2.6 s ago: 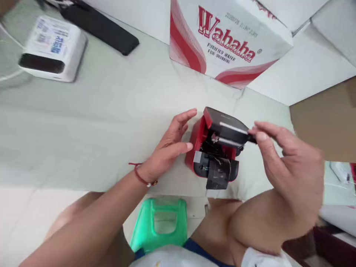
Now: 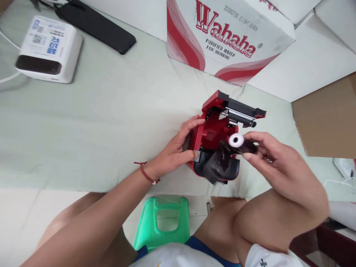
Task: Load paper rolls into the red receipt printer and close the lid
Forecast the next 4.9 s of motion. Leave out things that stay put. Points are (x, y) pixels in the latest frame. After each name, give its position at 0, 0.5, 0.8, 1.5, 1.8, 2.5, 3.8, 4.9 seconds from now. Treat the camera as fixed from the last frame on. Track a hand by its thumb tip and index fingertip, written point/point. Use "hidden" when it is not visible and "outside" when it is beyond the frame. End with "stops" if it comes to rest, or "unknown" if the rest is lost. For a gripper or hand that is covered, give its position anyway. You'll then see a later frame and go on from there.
black paper roll with white core: (243, 145) (245, 145) hidden hidden hidden (250, 148) stops
black paper roll with white core: hidden hidden (239, 152) (220, 141) (217, 136) (214, 138) stops
left hand: (200, 157)/(206, 121) (199, 155)/(204, 121) (200, 151)/(204, 122) (199, 153)/(206, 122) (198, 153)/(207, 122) (201, 135)/(198, 95) (202, 155)/(211, 137) (201, 158)/(206, 112)
right hand: (246, 153)/(239, 142) (246, 145)/(242, 137) (236, 154)/(226, 151) (221, 145)/(212, 134) (220, 140)/(212, 128) (278, 120)/(280, 97) (248, 156)/(228, 149) (230, 152)/(215, 149)

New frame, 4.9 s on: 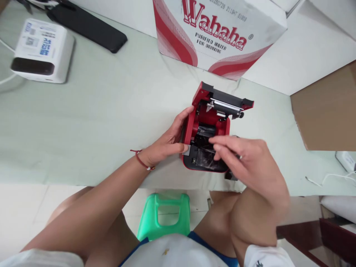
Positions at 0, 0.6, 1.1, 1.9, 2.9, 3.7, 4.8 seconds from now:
black paper roll with white core: (239, 140) (239, 140) (239, 140) (239, 140) (208, 135) hidden hidden
black paper roll with white core: (206, 132) (207, 132) (262, 134) (239, 149) hidden hidden (234, 137)
left hand: (191, 153)/(197, 107) (190, 153)/(195, 110) (189, 153)/(195, 110) (187, 151)/(192, 111) (190, 154)/(195, 111) (177, 133)/(191, 106) (187, 157)/(194, 110)
right hand: (219, 145)/(206, 143) (216, 136)/(209, 134) (256, 146)/(254, 130) (242, 154)/(236, 148) (214, 136)/(205, 128) (246, 139)/(233, 133) (227, 169)/(209, 162)

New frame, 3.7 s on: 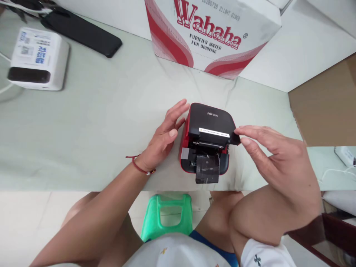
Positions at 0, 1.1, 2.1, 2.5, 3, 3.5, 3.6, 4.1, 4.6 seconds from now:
red and black receipt printer: (207, 140) (207, 142) (200, 134) (203, 134) (207, 136) (206, 136) stops
black paper roll with white core: hidden hidden (203, 134) (211, 137) (247, 141) (244, 141) stops
black paper roll with white core: hidden (232, 136) (232, 136) (232, 136) (232, 136) (240, 157) (247, 176) (207, 134) (203, 134)
left hand: (174, 136)/(188, 108) (186, 159)/(191, 111) (188, 156)/(192, 116) (188, 155)/(192, 117) (186, 154)/(191, 117) (186, 154)/(191, 117) (187, 154)/(192, 117) (188, 155)/(192, 117) (189, 156)/(191, 115)
right hand: (243, 139)/(230, 133) (225, 169)/(207, 163) (212, 138)/(206, 133) (221, 145)/(213, 136) (248, 140)/(246, 133) (239, 160)/(229, 157) (250, 178)/(234, 170) (212, 137)/(201, 129) (216, 155)/(196, 154)

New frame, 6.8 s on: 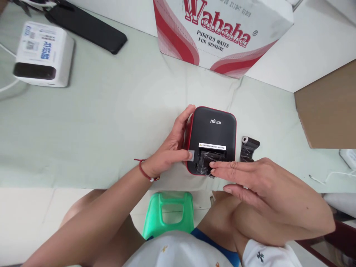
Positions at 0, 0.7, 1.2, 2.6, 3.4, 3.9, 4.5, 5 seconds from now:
red and black receipt printer: (211, 142) (209, 135) (210, 135) (214, 136) (209, 134) (211, 135) (213, 141) (213, 143)
black paper roll with white core: (251, 142) (251, 142) hidden (253, 173) (211, 133) (209, 134) hidden hidden
black paper roll with white core: hidden (212, 132) (219, 142) (238, 139) stops
left hand: (197, 161)/(195, 107) (196, 159)/(196, 112) (195, 158)/(197, 113) (194, 157)/(198, 112) (195, 157)/(197, 112) (191, 126)/(193, 90) (188, 148)/(205, 147) (196, 153)/(204, 149)
right hand: (225, 180)/(208, 178) (214, 133)/(205, 129) (223, 146)/(213, 137) (250, 175)/(234, 163) (218, 150)/(197, 147) (226, 181)/(204, 184) (222, 187)/(205, 188) (223, 193)/(205, 187)

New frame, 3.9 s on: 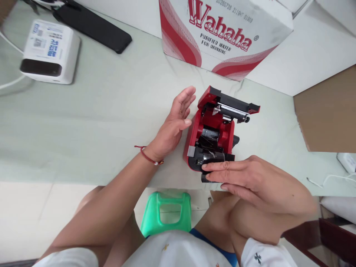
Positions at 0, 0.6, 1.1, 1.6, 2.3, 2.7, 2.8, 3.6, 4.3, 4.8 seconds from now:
red and black receipt printer: (211, 135) (213, 141) (213, 143) (212, 141) (208, 135) stops
black paper roll with white core: (210, 134) hidden hidden hidden (211, 134) (218, 140) (226, 143) hidden hidden hidden
black paper roll with white core: (236, 139) (236, 139) (236, 139) (236, 139) hidden hidden hidden (236, 139) (217, 140) (211, 135)
left hand: (192, 126)/(195, 91) (189, 146)/(205, 146) (196, 152)/(204, 149) (197, 157)/(191, 106) (198, 156)/(198, 113) stops
right hand: (225, 180)/(204, 183) (221, 186)/(204, 187) (222, 192)/(204, 185) (223, 190)/(204, 179) (216, 137)/(209, 134) (222, 144)/(215, 136) (231, 149)/(223, 139) (233, 143)/(224, 135) (223, 144)/(208, 133) (214, 140)/(200, 134)

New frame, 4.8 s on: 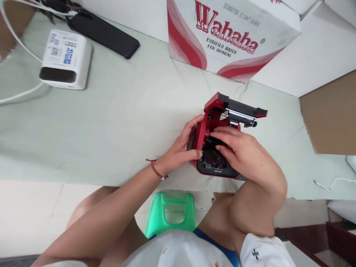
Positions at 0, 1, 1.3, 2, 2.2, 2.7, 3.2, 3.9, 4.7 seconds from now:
red and black receipt printer: (217, 138) (225, 145) (220, 147) (220, 146) (219, 146) (218, 143) (214, 139) (218, 140) (219, 139)
black paper roll with white core: hidden (253, 146) (253, 146) (253, 146) (253, 146) (253, 146) (253, 146) (253, 146) (261, 162)
black paper roll with white core: (217, 138) hidden hidden hidden hidden (216, 138) (216, 135) (259, 136) (240, 143)
left hand: (205, 158)/(205, 118) (181, 113)/(214, 131) (195, 136)/(213, 147) (207, 159)/(213, 150) (205, 162)/(213, 119) (201, 160)/(202, 113) (204, 160)/(209, 120) (203, 157)/(206, 117) (203, 155)/(207, 117)
right hand: (221, 143)/(206, 137) (237, 183)/(223, 187) (235, 184)/(223, 189) (234, 184)/(220, 179) (234, 184)/(218, 179) (227, 172)/(214, 172) (221, 138)/(215, 132) (257, 139)/(253, 133) (252, 164)/(245, 159)

